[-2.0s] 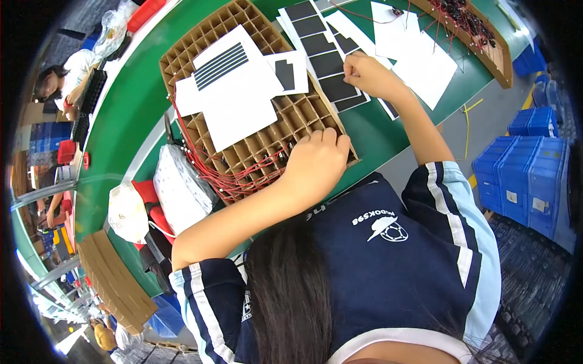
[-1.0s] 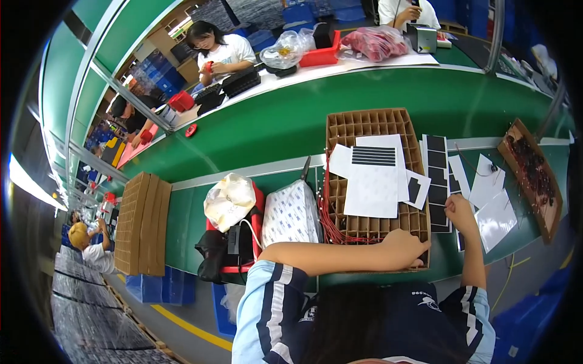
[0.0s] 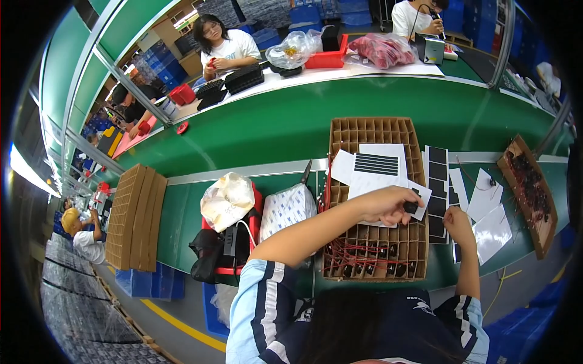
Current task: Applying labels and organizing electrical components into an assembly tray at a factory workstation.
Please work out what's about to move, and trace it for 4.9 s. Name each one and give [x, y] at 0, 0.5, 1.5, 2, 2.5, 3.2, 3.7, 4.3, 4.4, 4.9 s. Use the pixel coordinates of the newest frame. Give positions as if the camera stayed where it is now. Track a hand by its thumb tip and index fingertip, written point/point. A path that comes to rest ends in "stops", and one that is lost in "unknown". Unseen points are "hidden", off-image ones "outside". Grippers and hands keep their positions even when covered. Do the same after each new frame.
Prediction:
small round black speaker with red wire: [410, 207] [395, 201] [368, 160] [369, 161] [369, 160] [372, 169] [375, 170] [372, 179] [371, 179] [379, 186]
left hand: [411, 197]/[420, 208] [395, 192]/[403, 206] [356, 146]/[376, 157] [358, 146]/[377, 158] [358, 145]/[376, 158] [369, 152]/[380, 168] [371, 159]/[376, 178] [378, 169]/[378, 174] [378, 171]/[378, 174] [385, 187]/[378, 188]
right hand: [447, 221]/[448, 219] [449, 214]/[450, 214] [377, 157]/[375, 157] [377, 158]/[376, 160] [377, 158]/[376, 160] [373, 169]/[371, 144] [377, 173]/[380, 156] [410, 260]/[427, 259] [407, 258]/[424, 259] [387, 165]/[383, 161]

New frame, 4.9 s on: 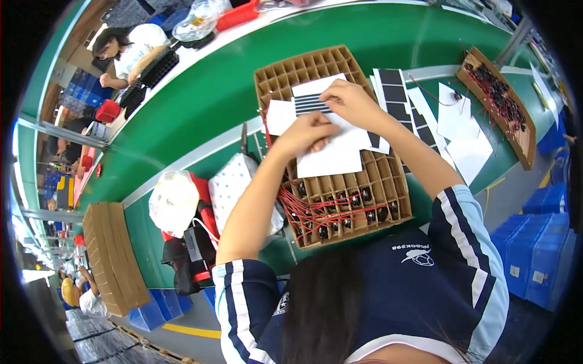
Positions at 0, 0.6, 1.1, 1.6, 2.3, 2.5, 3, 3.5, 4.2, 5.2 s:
small round black speaker with red wire: [329, 129] [343, 135] [336, 134] [332, 135] [334, 133] [335, 135] [334, 133] [330, 128] [304, 99] [290, 96]
thin black adhesive strip: hidden hidden hidden hidden [330, 114] [330, 114] [327, 113] [368, 48] [312, 90] [299, 89]
left hand: [335, 127]/[328, 130] [353, 142]/[339, 140] [348, 141]/[334, 137] [346, 141]/[334, 139] [348, 139]/[332, 138] [349, 141]/[333, 139] [347, 138]/[333, 136] [344, 130]/[333, 135] [306, 102]/[303, 94] [292, 101]/[287, 85]
right hand: [331, 102]/[325, 99] [307, 116]/[306, 110] [303, 117]/[304, 107] [304, 112]/[302, 107] [310, 107]/[310, 114] [315, 106]/[310, 111] [311, 112]/[303, 112] [380, 44]/[373, 39] [326, 92]/[319, 88] [310, 87]/[309, 87]

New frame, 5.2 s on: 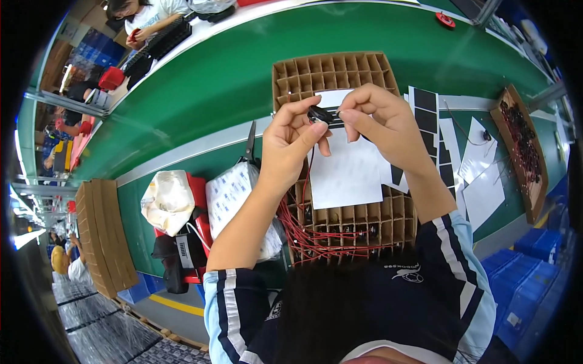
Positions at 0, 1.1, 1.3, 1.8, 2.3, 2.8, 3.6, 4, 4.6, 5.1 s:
thin black adhesive strip: [333, 115] [329, 122] [333, 119] [329, 120] [327, 119] [331, 123] [324, 122] [322, 120] stops
left hand: [321, 124]/[318, 99] [330, 134]/[321, 109] [332, 131]/[320, 108] [311, 118]/[308, 111] [319, 122]/[302, 112] [313, 126]/[313, 116] [300, 115]/[307, 119] [306, 113]/[306, 114] [305, 114]/[309, 121] [299, 110]/[302, 118]
right hand: [348, 115]/[346, 113] [337, 119]/[341, 116] [342, 120]/[345, 116] [338, 124]/[345, 129] [336, 136]/[349, 136] [338, 129]/[348, 129] [335, 124]/[339, 131] [327, 132]/[333, 136] [329, 123]/[334, 134] [330, 127]/[336, 138]

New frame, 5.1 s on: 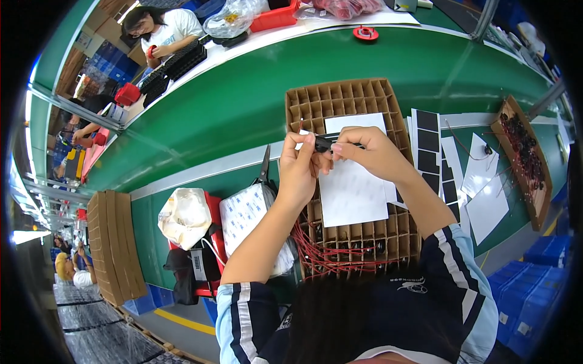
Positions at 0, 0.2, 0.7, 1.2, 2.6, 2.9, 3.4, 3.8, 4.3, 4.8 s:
left hand: [308, 136]/[311, 142] [305, 134]/[310, 143] [307, 138]/[313, 147] [316, 138]/[301, 128] [318, 138]/[316, 133] [321, 139]/[321, 134] [317, 138]/[323, 138] [314, 139]/[324, 139] [325, 143]/[325, 144] [319, 141]/[319, 138]
right hand: [336, 150]/[341, 160] [336, 146]/[339, 156] [336, 152]/[341, 160] [335, 150]/[338, 138] [338, 151]/[346, 151] [341, 152]/[348, 153] [336, 159]/[345, 162] [338, 153]/[343, 155] [334, 154]/[343, 156] [335, 155]/[343, 163]

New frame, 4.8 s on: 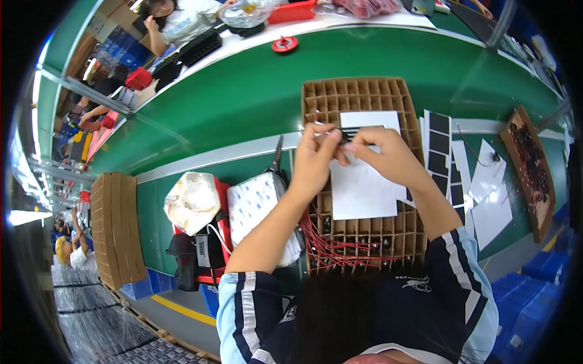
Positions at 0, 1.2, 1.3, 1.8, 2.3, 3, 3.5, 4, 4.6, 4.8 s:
small round black speaker with red wire: [341, 139] [337, 140] [337, 139] [338, 143] [338, 142] [343, 145] [341, 143] [336, 152] [332, 154] [334, 158]
left hand: [335, 133]/[334, 131] [338, 138]/[331, 136] [338, 136]/[330, 135] [328, 132]/[336, 138] [339, 139]/[332, 136] [334, 140]/[344, 138] [331, 137]/[337, 125] [319, 132]/[333, 122] [319, 132]/[327, 121] [327, 135]/[336, 127]
right hand: [350, 148]/[357, 156] [350, 147]/[358, 153] [351, 146]/[359, 153] [353, 142]/[361, 149] [352, 145]/[360, 150] [352, 147]/[363, 149] [342, 158]/[351, 136] [339, 172]/[333, 127] [337, 174]/[332, 140] [336, 177]/[335, 143]

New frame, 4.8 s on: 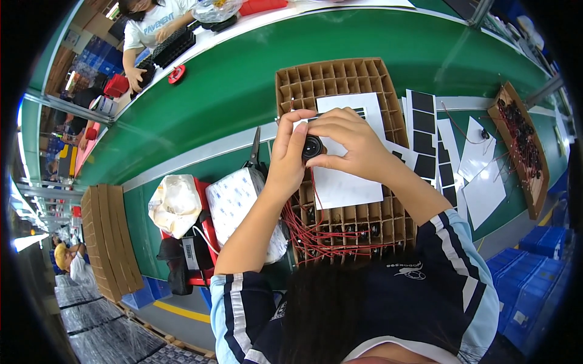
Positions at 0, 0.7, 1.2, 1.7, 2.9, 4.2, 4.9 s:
small round black speaker with red wire: [311, 147] [318, 150] [318, 156] [319, 155] [506, 231] hidden hidden
left hand: [301, 122]/[311, 114] [342, 165]/[331, 125] [342, 158]/[333, 128] [339, 157]/[335, 136] [347, 162]/[340, 150] unknown
right hand: [314, 166]/[310, 131] [331, 159]/[313, 136] [327, 141]/[310, 132] [324, 142]/[316, 141] [521, 194]/[517, 201] [309, 127]/[310, 117] [358, 111]/[356, 119]

